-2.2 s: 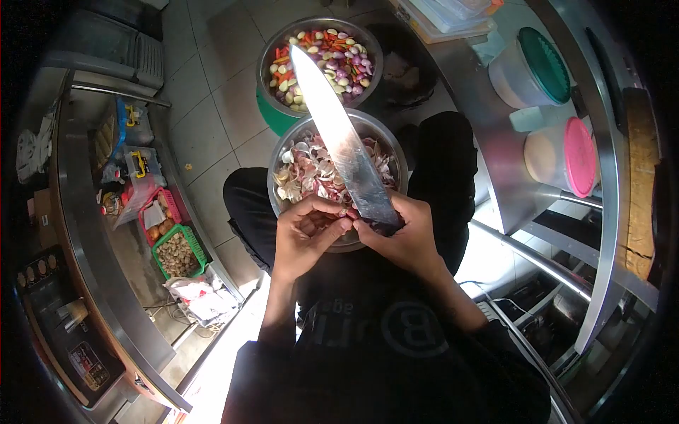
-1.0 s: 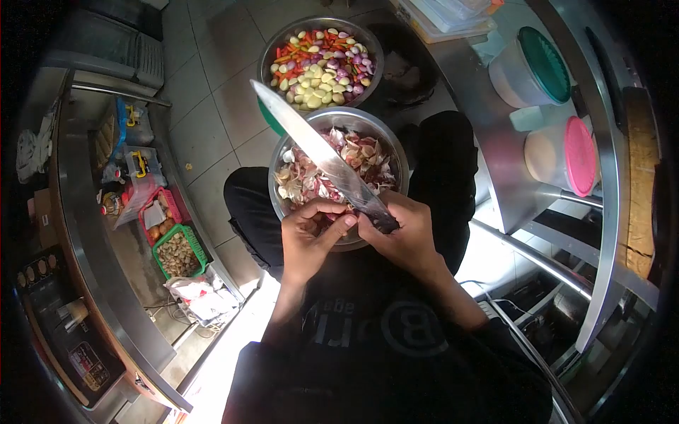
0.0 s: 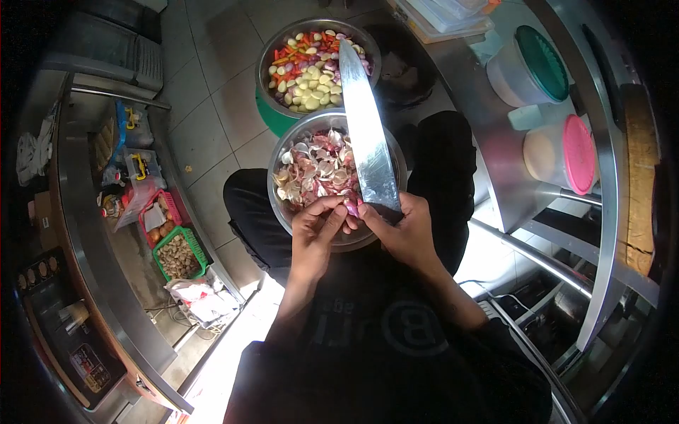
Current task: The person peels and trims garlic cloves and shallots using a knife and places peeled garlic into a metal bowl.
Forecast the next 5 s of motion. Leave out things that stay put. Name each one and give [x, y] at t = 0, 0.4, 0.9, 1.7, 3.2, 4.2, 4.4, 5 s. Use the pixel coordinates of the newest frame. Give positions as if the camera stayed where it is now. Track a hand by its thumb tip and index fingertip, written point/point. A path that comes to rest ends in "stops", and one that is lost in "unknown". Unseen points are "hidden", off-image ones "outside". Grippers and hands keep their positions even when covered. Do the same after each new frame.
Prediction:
large kitchen knife: [367, 136] [359, 137] [347, 146] [321, 159] [325, 153] [324, 153] [320, 158] [319, 161]

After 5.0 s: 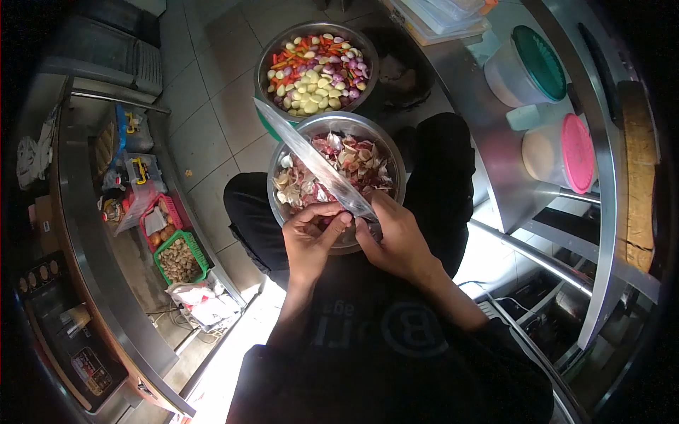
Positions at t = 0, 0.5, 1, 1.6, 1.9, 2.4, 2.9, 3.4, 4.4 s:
large kitchen knife: [318, 164] [318, 167] [315, 165] [326, 156] [321, 158] [320, 159] [328, 150] [333, 150] [325, 154]
left hand: [346, 220]/[339, 206] [342, 218]/[336, 206] [340, 219]/[335, 206] [331, 211]/[330, 202] [337, 216]/[333, 206] [341, 218]/[337, 209] [343, 217]/[340, 206] [335, 217]/[331, 207] [342, 219]/[337, 211]

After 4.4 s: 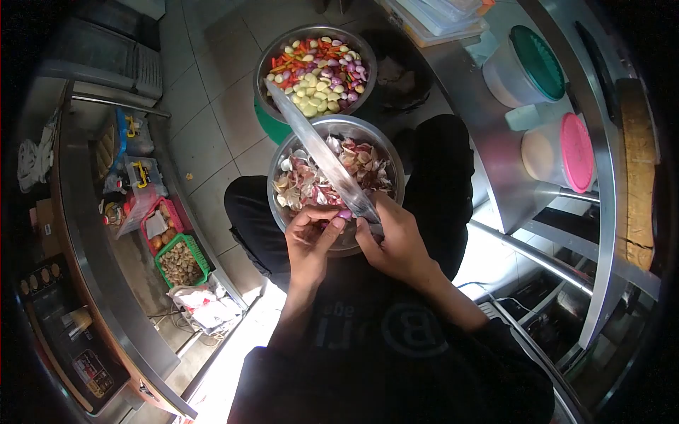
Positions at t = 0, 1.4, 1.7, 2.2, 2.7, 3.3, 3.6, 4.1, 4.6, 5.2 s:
large kitchen knife: [324, 158] [366, 134] [357, 136] [381, 133] [393, 130] [385, 137] [384, 136] [383, 138] [384, 139] [356, 150]
left hand: [341, 221]/[336, 214] [346, 212]/[345, 182] [344, 208]/[345, 198] [300, 120]/[300, 111] [349, 213]/[348, 199] [344, 220]/[342, 192] [350, 217]/[348, 186] [352, 223]/[351, 203] [335, 213]/[335, 178] [344, 214]/[339, 200]
right hand: [360, 223]/[365, 208] [360, 210]/[368, 192] [361, 212]/[364, 198] [376, 205]/[375, 197] [386, 195]/[385, 194] [381, 199]/[379, 193] [380, 200]/[378, 194] [379, 202]/[379, 196] [381, 202]/[380, 198] [364, 216]/[369, 202]

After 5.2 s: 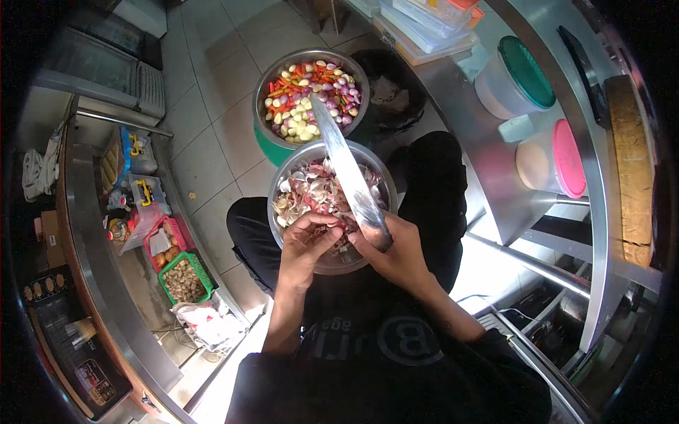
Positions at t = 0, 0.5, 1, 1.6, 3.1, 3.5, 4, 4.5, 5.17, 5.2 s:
large kitchen knife: [348, 173] [330, 180] [324, 183] [332, 173] [329, 175] [340, 167] [355, 163] [325, 182] [339, 175] [338, 176]

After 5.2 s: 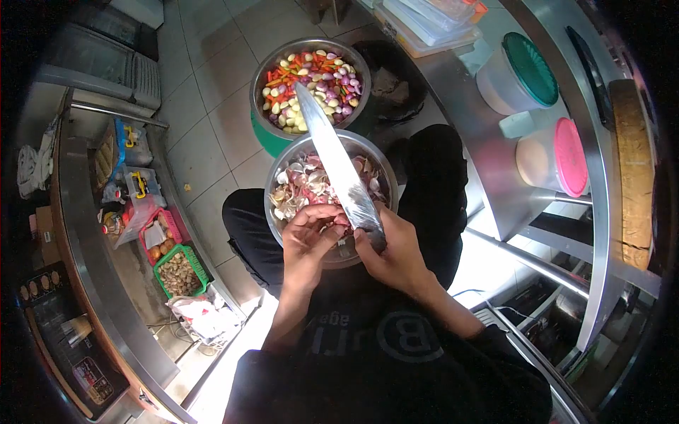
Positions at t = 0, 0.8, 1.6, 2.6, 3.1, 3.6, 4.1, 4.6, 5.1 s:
large kitchen knife: [338, 167] [341, 165] [349, 158] [359, 155] [386, 149] [334, 172] [320, 177] [323, 174] [339, 163]
right hand: [359, 232]/[364, 212] [360, 232]/[364, 217] [363, 225]/[372, 216] [359, 229]/[366, 208] [369, 218]/[377, 201] [360, 231]/[366, 213] [359, 237]/[365, 219] [359, 236]/[367, 226] [363, 225]/[370, 218]

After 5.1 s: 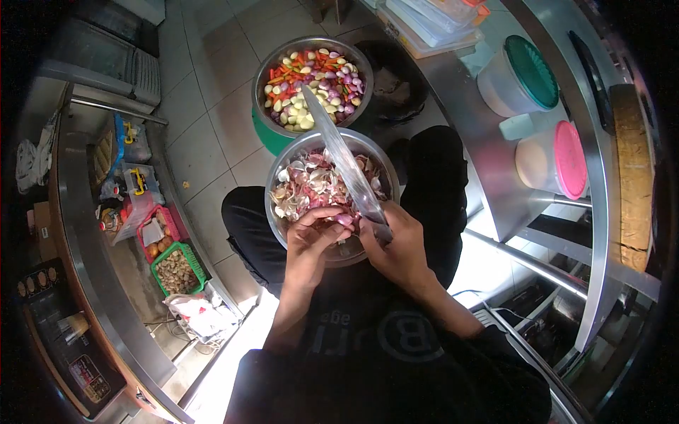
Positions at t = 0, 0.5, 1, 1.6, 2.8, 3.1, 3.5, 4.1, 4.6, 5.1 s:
large kitchen knife: [343, 161] [354, 154] [332, 175] [325, 169] [338, 163] [342, 159] [326, 177] [341, 157] [325, 172] [355, 153]
left hand: [338, 227]/[340, 210] [327, 220]/[331, 201] [335, 229]/[335, 209] [344, 233]/[338, 214] [345, 231]/[343, 210] [349, 233]/[343, 213] [345, 235]/[330, 223] [346, 236]/[341, 220] [349, 237]/[342, 221] [339, 229]/[347, 210]
right hand: [365, 224]/[373, 216] [368, 221]/[378, 212] [362, 228]/[365, 212] [361, 233]/[366, 215] [362, 229]/[370, 217] [361, 230]/[368, 213] [363, 238]/[366, 218] [367, 227]/[372, 208] [360, 235]/[367, 221] [372, 224]/[377, 210]

